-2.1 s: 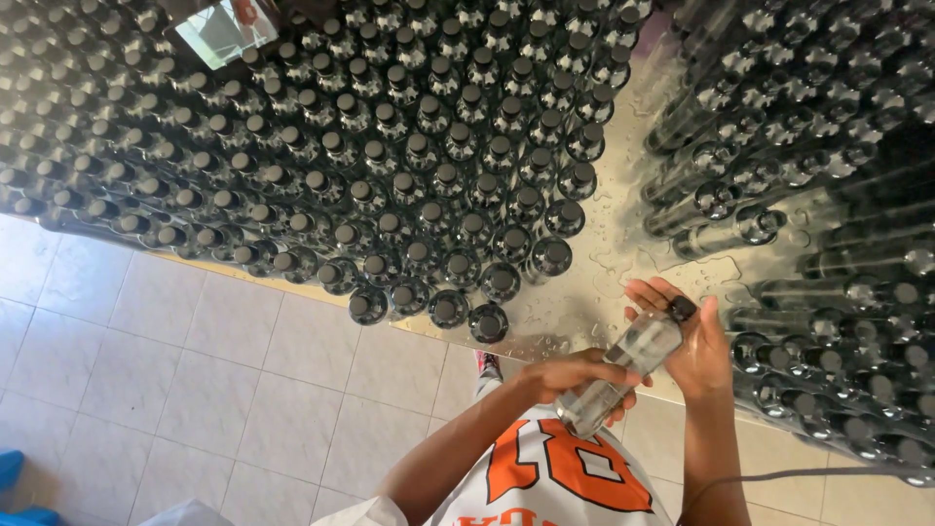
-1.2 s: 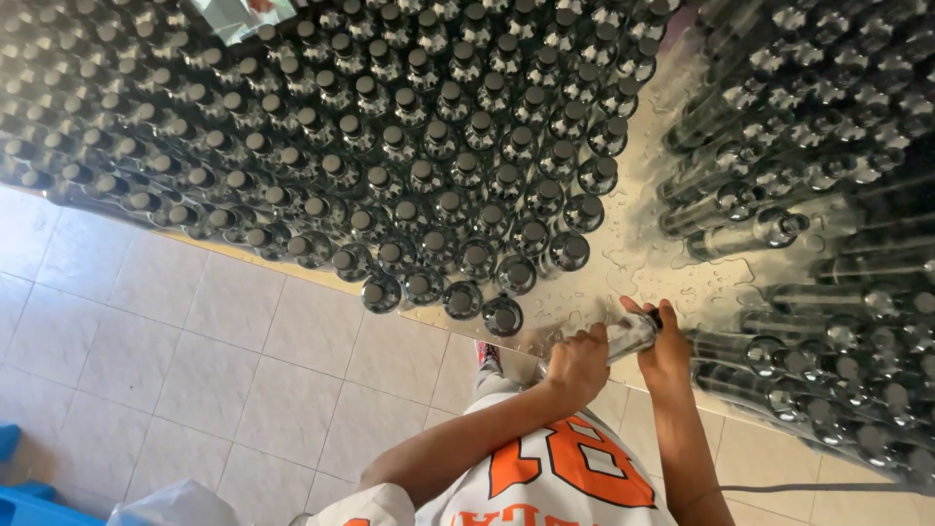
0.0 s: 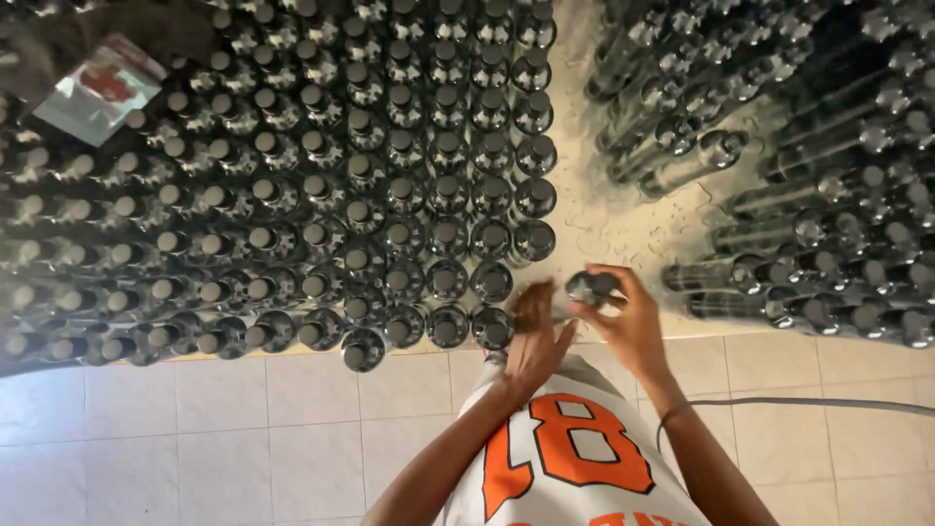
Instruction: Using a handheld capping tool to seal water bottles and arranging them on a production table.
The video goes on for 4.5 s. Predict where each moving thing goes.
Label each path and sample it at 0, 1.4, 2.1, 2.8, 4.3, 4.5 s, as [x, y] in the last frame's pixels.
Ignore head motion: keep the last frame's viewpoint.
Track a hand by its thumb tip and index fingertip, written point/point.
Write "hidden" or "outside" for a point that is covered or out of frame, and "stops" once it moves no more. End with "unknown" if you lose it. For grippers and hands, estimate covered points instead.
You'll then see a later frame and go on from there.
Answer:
clear water bottle with black cap: [573, 297] [530, 285] [530, 285] [530, 285] hidden hidden
clear water bottle with black cap: hidden [911, 103] [889, 77] [618, 285] [605, 284] [605, 284]
uncapped clear water bottle: [698, 161] [698, 161] [698, 161] [698, 161] [721, 158] [746, 147]
uncapped clear water bottle: hidden [660, 107] [660, 107] [660, 107] [685, 105] [680, 113]
left hand: [580, 326]/[562, 286] [593, 327]/[575, 313] [667, 320]/[655, 303] [650, 206]/[650, 187] [702, 52]/[671, 74] [692, 57]/[673, 78]
right hand: [568, 308]/[596, 273] outside [932, 76]/outside [630, 295]/[638, 270] [664, 222]/[651, 193] [676, 214]/[666, 183]

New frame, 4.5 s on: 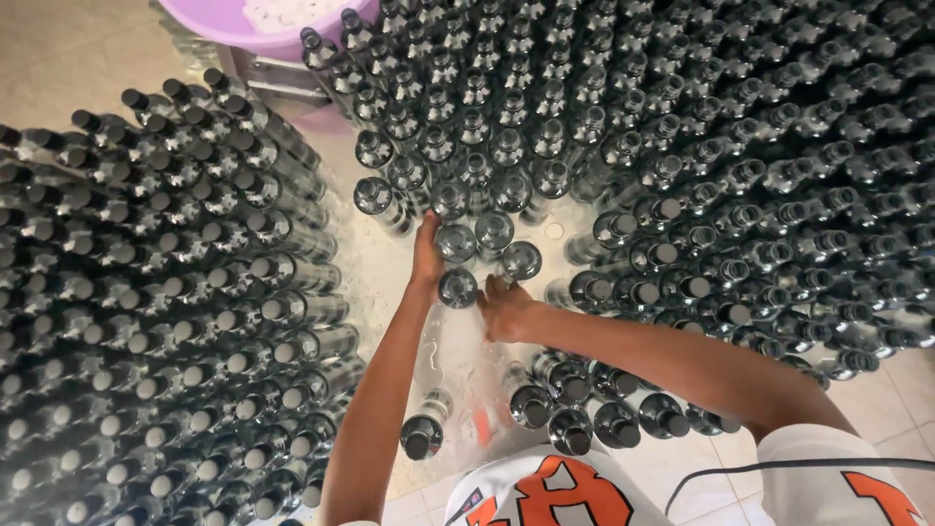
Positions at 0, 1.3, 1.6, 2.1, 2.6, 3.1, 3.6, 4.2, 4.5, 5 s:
uncapped clear water bottle: [457, 288] [468, 280] [469, 279] [502, 245] [508, 242] [523, 243] [557, 236] [547, 237] [513, 217] [513, 217]
uncapped clear water bottle: [517, 263] [562, 183] [567, 177] [579, 163] [581, 160] [581, 160] hidden hidden hidden hidden
uncapped clear water bottle: [454, 243] [480, 237] [480, 237] [507, 206] [513, 197] stops
uncapped clear water bottle: [494, 232] [494, 232] [518, 231] [542, 219] [568, 210] [568, 210] [568, 210] hidden hidden hidden
left hand: [436, 199]/[445, 205] [453, 281]/[449, 271] [482, 302]/[461, 247] [508, 272]/[487, 221] [521, 268]/[485, 222] [529, 266]/[489, 232] [558, 267]/[502, 227] [524, 252]/[510, 244] [447, 257]/[429, 245] [411, 222]/[365, 167]
right hand: [491, 329]/[481, 294] [579, 226]/[562, 223] [550, 240]/[545, 224] [550, 208]/[540, 193] [575, 242]/[582, 239] [643, 205]/[611, 185] [623, 199]/[605, 178] [659, 252]/[636, 230] [639, 289]/[611, 259] [616, 337]/[590, 315]

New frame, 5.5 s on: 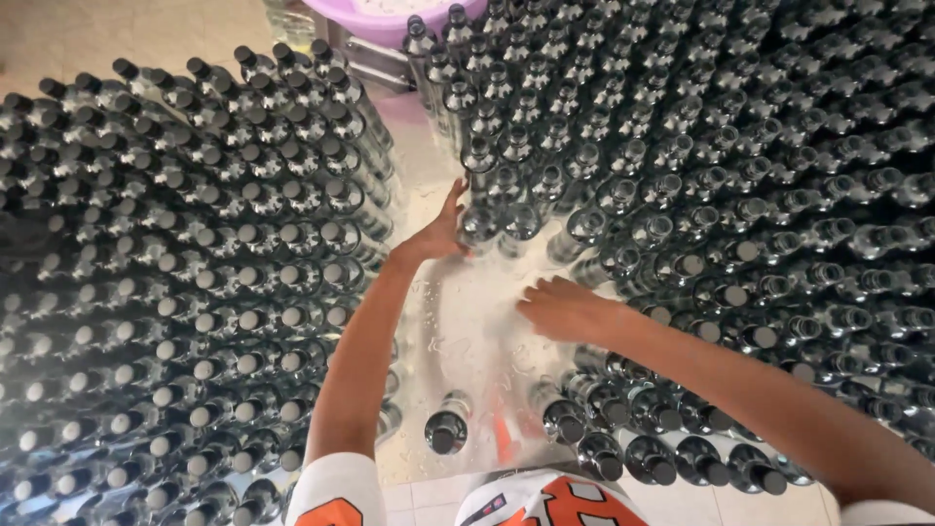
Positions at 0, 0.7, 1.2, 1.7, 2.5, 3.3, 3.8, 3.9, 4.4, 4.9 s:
uncapped clear water bottle: [519, 226] [527, 241] [553, 246] [567, 260] [584, 277] [590, 279] [599, 295] stops
uncapped clear water bottle: [476, 226] [482, 224] [502, 237] [502, 255] [518, 234] [533, 216] [543, 237] [543, 237] [545, 243] [540, 253]
uncapped clear water bottle: [504, 187] [504, 187] [533, 207] [536, 227] [554, 244] [559, 249] [565, 270] [566, 269] [564, 281] [564, 281]
uncapped clear water bottle: [478, 159] [489, 179] [505, 188] [507, 209] [535, 196] hidden hidden hidden hidden hidden
left hand: [475, 254]/[460, 173] [481, 207]/[475, 176] [489, 258]/[491, 199] [496, 284]/[491, 219] [526, 262]/[523, 205] [526, 253]/[512, 189] [536, 272]/[537, 236] [534, 274]/[534, 235] [536, 274]/[535, 236] [537, 278]/[546, 242]
right hand: [534, 326]/[525, 310] [475, 268]/[470, 249] [533, 294]/[524, 272] [547, 294]/[546, 281] [561, 312]/[557, 296] [558, 306]/[555, 293] [569, 325]/[565, 314] [573, 326]/[566, 315] [600, 346]/[592, 346] [587, 366]/[582, 348]

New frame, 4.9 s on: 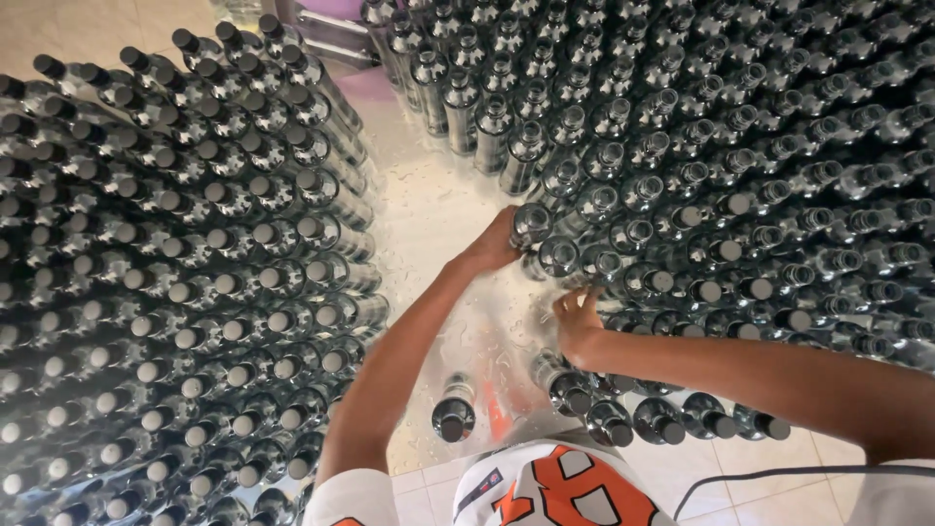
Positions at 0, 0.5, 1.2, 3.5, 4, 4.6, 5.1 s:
uncapped clear water bottle: [532, 225] [561, 225] [552, 217] hidden hidden hidden hidden
uncapped clear water bottle: [557, 259] [559, 266] [549, 261] [528, 264] stops
uncapped clear water bottle: hidden hidden hidden [372, 39] [389, 70] [397, 124] [445, 176]
uncapped clear water bottle: hidden hidden hidden [387, 79] [377, 120] [395, 179] [457, 231]
uncapped clear water bottle: hidden hidden hidden [418, 107] [415, 133] [429, 158] [481, 197]
left hand: [531, 251]/[536, 213] [535, 251]/[544, 211] [538, 284]/[532, 208] [348, 17]/[371, 25] [365, 66]/[383, 68] [397, 158]/[399, 127] [437, 183]/[440, 174]
right hand: [589, 335]/[582, 317] [583, 315]/[585, 317] [581, 306]/[586, 314] unknown

